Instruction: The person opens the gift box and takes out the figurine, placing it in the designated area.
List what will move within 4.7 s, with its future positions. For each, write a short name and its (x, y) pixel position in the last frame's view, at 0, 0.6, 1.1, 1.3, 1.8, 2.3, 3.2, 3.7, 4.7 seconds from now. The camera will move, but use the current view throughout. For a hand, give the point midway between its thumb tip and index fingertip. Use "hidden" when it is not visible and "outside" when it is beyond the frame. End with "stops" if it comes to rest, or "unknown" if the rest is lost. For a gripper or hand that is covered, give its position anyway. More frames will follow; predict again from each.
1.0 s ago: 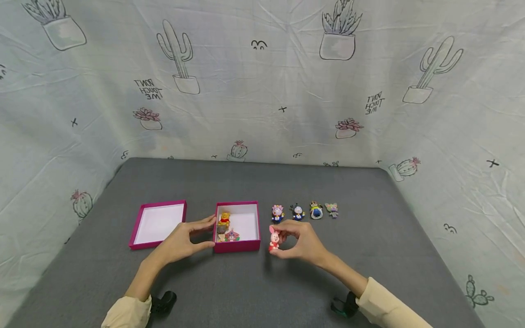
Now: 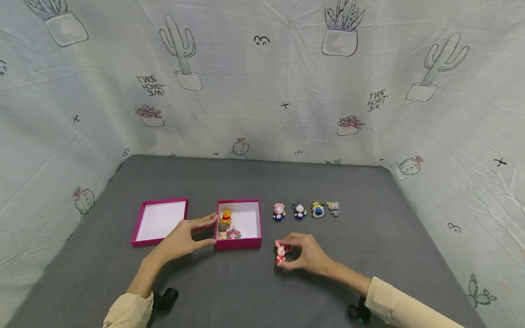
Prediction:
pink Piglet figurine: (281, 253) (282, 243) (280, 238) stops
right hand: (275, 257) (277, 245) (274, 240) (274, 239) (274, 238) (274, 238) (261, 228) (245, 228) (237, 231)

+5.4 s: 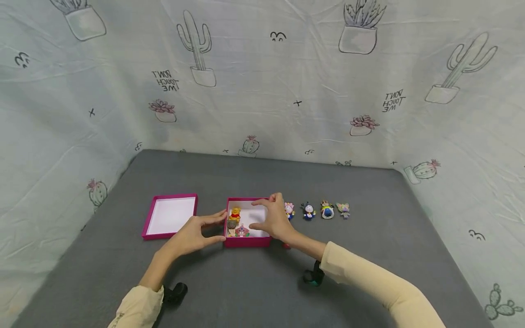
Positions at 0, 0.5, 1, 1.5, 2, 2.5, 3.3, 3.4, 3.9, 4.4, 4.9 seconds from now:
right hand: (247, 218) (250, 220) (242, 233) (237, 236) (244, 234) (241, 232) (239, 233) (238, 234) (241, 234) (244, 236) (244, 229)

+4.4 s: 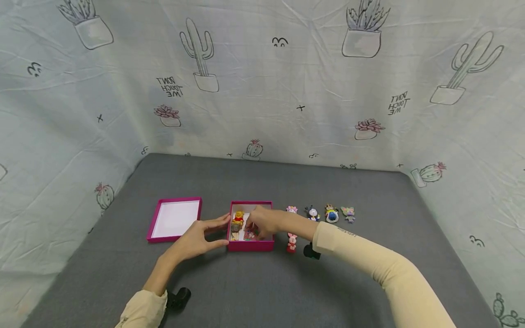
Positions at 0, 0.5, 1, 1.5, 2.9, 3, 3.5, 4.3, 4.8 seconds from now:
pink and green figurine: (250, 234) (252, 230) (257, 218) (264, 215) (333, 233) (329, 234) (319, 238) stops
right hand: (247, 239) (246, 232) (253, 219) (260, 220) (330, 236) (327, 236) (315, 238) (310, 220) (265, 211)

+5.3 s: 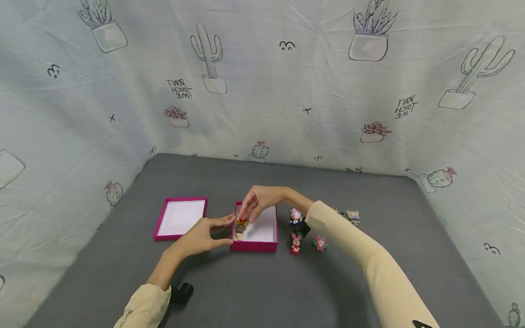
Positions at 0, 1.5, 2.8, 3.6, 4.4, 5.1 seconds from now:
brown-haired figurine in green and yellow: (240, 231) (240, 231) (255, 235) (259, 228) (261, 222) (259, 221)
right hand: (243, 221) (248, 222) (251, 240) (252, 241) (254, 238) (251, 233)

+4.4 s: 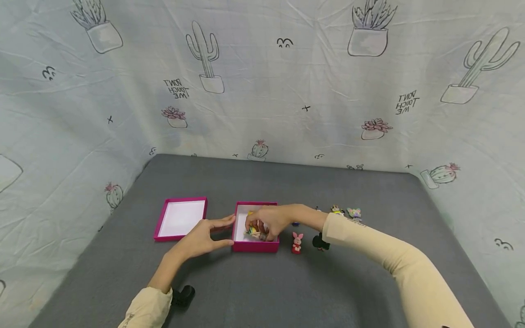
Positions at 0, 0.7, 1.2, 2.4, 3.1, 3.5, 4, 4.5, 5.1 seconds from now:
brown-haired figurine in green and yellow: (255, 232) (254, 228) (256, 221) (258, 235) (256, 237) (254, 234) (255, 233) (259, 234) (261, 218)
right hand: (254, 240) (251, 235) (250, 229) (253, 233) (251, 239) (251, 237) (251, 236) (252, 238) (257, 221)

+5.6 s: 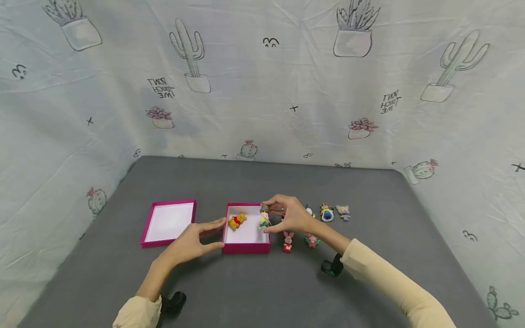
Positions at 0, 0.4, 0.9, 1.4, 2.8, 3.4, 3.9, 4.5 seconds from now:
brown-haired figurine in green and yellow: (264, 217) (276, 227) (296, 233) (318, 225) (333, 236) stops
right hand: (261, 221) (274, 230) (295, 237) (316, 230) (331, 238) (330, 236) (333, 235) (338, 229)

